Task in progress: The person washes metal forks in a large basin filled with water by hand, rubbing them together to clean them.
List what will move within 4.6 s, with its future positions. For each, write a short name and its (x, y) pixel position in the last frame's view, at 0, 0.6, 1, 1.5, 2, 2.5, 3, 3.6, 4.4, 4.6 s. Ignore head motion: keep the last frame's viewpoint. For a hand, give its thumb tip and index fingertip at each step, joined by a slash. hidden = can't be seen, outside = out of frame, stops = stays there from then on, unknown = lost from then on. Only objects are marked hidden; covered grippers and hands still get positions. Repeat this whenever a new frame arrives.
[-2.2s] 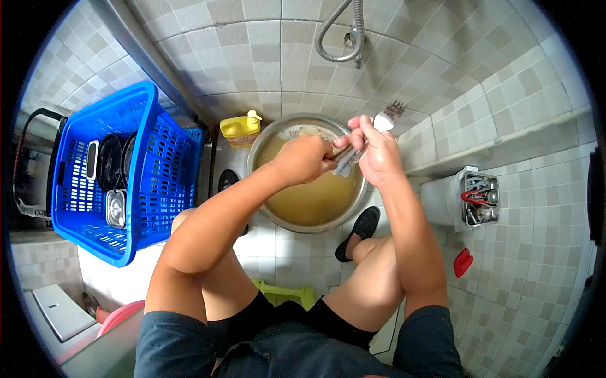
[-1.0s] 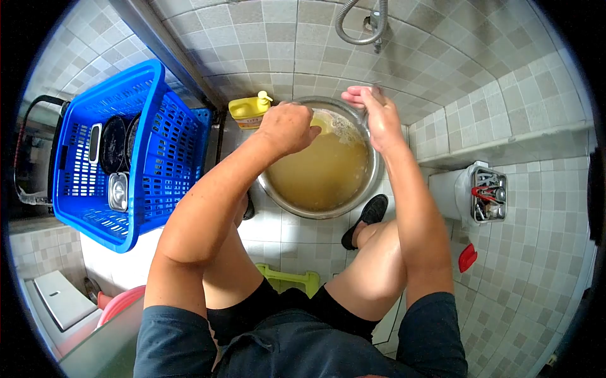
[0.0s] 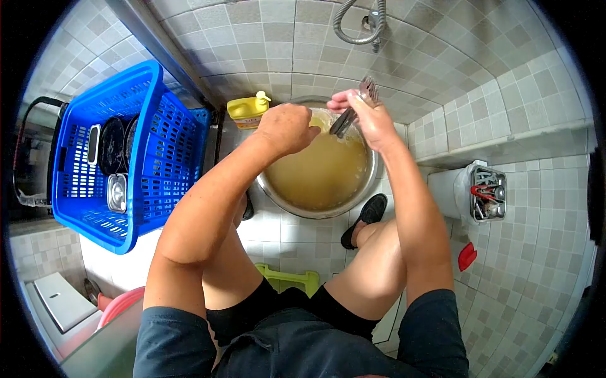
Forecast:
bunch of metal forks: (354, 109) (350, 109) (347, 109) (361, 108) (365, 104) (358, 102) (362, 109) (377, 106) (440, 149) (447, 185)
left hand: (317, 131)/(301, 126) (311, 126)/(297, 120) (313, 125)/(299, 119) (314, 126)/(299, 121) (314, 126)/(299, 121) (314, 127)/(299, 120) (315, 126)/(300, 120) (316, 127)/(306, 114) (323, 131)/(312, 121) (320, 134)/(310, 124)
right hand: (349, 92)/(336, 99) (339, 104)/(330, 110) (344, 102)/(338, 107) (355, 101)/(350, 101) (355, 96)/(348, 97) (356, 96)/(354, 95) (360, 95)/(352, 102) (372, 89)/(360, 100) (448, 138)/(442, 143) (455, 178)/(450, 181)

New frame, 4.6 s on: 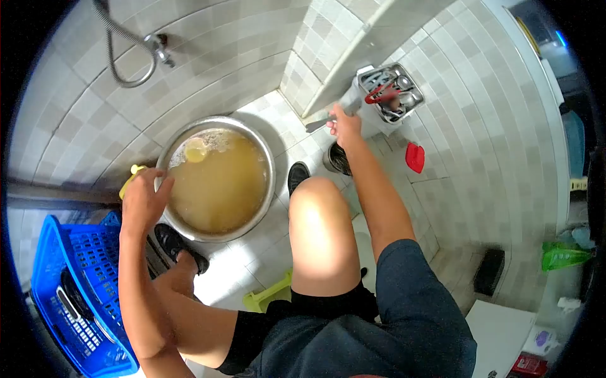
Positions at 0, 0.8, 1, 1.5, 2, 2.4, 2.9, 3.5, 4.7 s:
bunch of metal forks: (334, 116) (353, 158) (351, 163) (345, 161) stops
left hand: (168, 180)/(159, 177) (188, 179)/(179, 172) (190, 180)/(180, 174) (183, 185)/(176, 180) (203, 201)/(202, 201) (205, 200)/(198, 199) (207, 187)/(202, 184) (211, 194)/(205, 193) (219, 202)/(219, 201)
right hand: (336, 105)/(335, 110) (351, 151)/(351, 155) (345, 153)/(346, 156) (346, 163)/(349, 162) (286, 133)/(287, 136) (229, 176)/(233, 170) (226, 173)/(224, 162) (224, 181)/(227, 182) (223, 204)/(222, 205)

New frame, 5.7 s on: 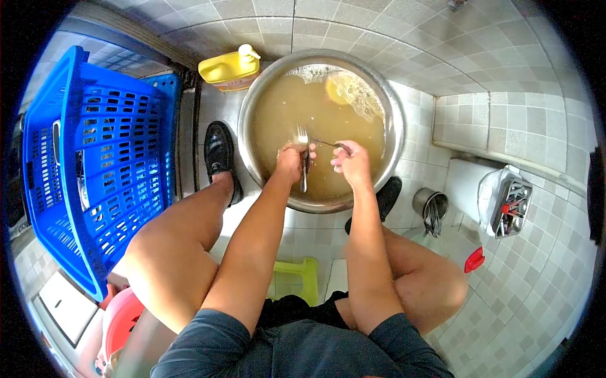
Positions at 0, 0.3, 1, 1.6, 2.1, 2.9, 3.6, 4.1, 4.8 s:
small bunch of metal forks: (304, 159) (298, 142) (318, 159) (327, 163) (331, 155) (329, 158) (322, 155) (324, 155) (315, 162)
left hand: (307, 144)/(307, 142) (308, 146)/(306, 144) (317, 155)/(319, 160) (322, 153)/(311, 153) (326, 168)/(327, 178) (323, 168)/(323, 182) (315, 158)/(321, 171) (310, 151)/(311, 151) (281, 121)/(291, 144)
right hand: (338, 150)/(336, 145) (352, 136)/(351, 135) (333, 139)/(329, 143) (329, 146)/(328, 143) (343, 139)/(335, 147) (351, 127)/(347, 130) (318, 145)/(315, 151) (321, 157)/(316, 155) (311, 162)/(313, 168)

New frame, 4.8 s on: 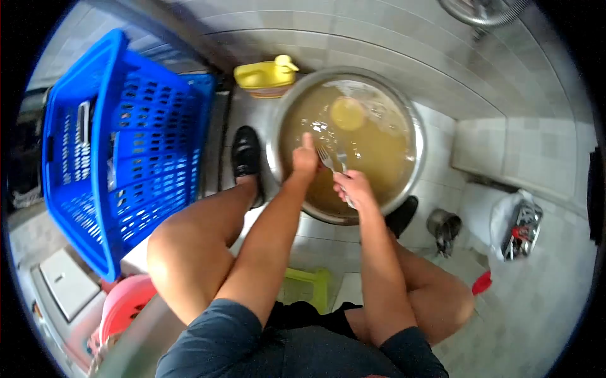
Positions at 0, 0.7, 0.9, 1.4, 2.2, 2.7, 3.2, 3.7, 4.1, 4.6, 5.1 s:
small bunch of metal forks: (339, 175) (338, 175) (340, 175) (336, 170) (339, 163) (353, 157) (349, 159) (347, 153) (364, 170) (343, 159) (332, 172)
left hand: (311, 132)/(318, 155) (341, 150)/(340, 153) (340, 147)/(339, 152) (330, 147)/(336, 145) (329, 118)/(337, 121) (357, 152)/(363, 153) (350, 139)/(358, 140) (348, 136)/(356, 138) (366, 166)/(377, 158) (334, 123)/(350, 129) (318, 127)/(327, 149)
right hand: (335, 175)/(337, 180) (339, 179)/(332, 185) (340, 182)/(333, 187) (340, 177)/(336, 182) (345, 171)/(335, 172) (362, 176)/(365, 170) (349, 183)/(344, 173) (351, 174)/(345, 166) (369, 164)/(355, 174) (348, 174)/(339, 175) (332, 176)/(329, 185)

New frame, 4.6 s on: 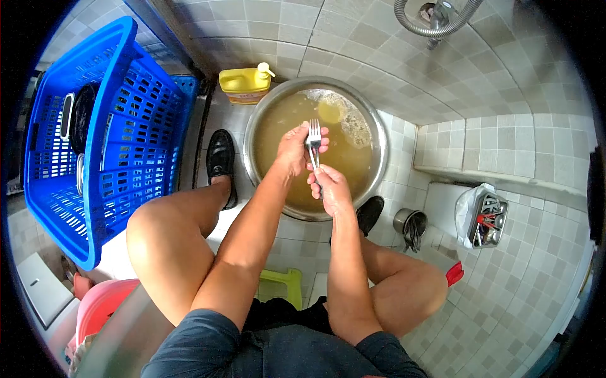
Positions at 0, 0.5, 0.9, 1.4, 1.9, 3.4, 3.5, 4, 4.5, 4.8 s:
small bunch of metal forks: (314, 154) (303, 169) (304, 162) (311, 157) (364, 135) (383, 180) (383, 180) (387, 179) (381, 183) (397, 152)
left hand: (307, 122)/(321, 128) (292, 127)/(300, 147) (300, 147)/(302, 148) (309, 141)/(310, 141) (376, 137)/(366, 135) (396, 179)/(382, 172) (398, 179)/(384, 172) (398, 181)/(397, 162) (387, 181)/(396, 138) (374, 130)/(369, 100)
right hand: (318, 168)/(310, 170) (302, 174)/(300, 182) (307, 169)/(308, 173) (313, 168)/(315, 163) (381, 139)/(379, 126) (406, 173)/(401, 166) (406, 172)/(401, 165) (401, 169)/(401, 165) (399, 170)/(396, 170) (415, 143)/(413, 141)

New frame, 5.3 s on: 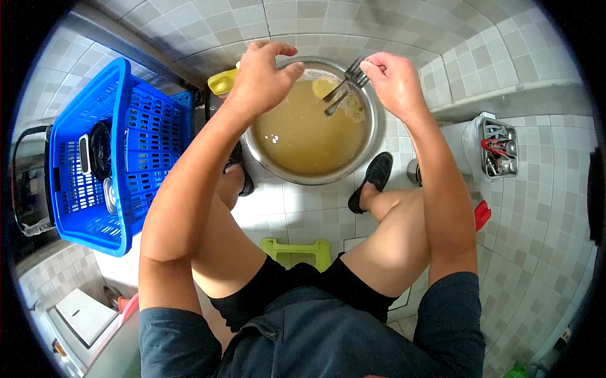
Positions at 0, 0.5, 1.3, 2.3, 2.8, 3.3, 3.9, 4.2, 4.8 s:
small bunch of metal forks: (347, 85) (347, 86) (349, 86) (347, 87) (342, 100) (350, 84) (342, 84) (331, 92) (337, 92)
left hand: (298, 66)/(288, 50) (298, 103)/(280, 98) (298, 82)/(300, 48) (299, 99)/(296, 75) (308, 92)/(304, 68) (304, 86)/(297, 70) (316, 97)/(309, 72) (326, 109)/(325, 84) (347, 95)/(347, 102)
right hand: (363, 65)/(367, 66) (365, 67)/(367, 68) (369, 70)/(371, 72) (367, 72)/(369, 74) (357, 76)/(358, 80) (366, 61)/(367, 66) (364, 62)/(365, 68) (355, 69)/(352, 75) (380, 48)/(362, 57)

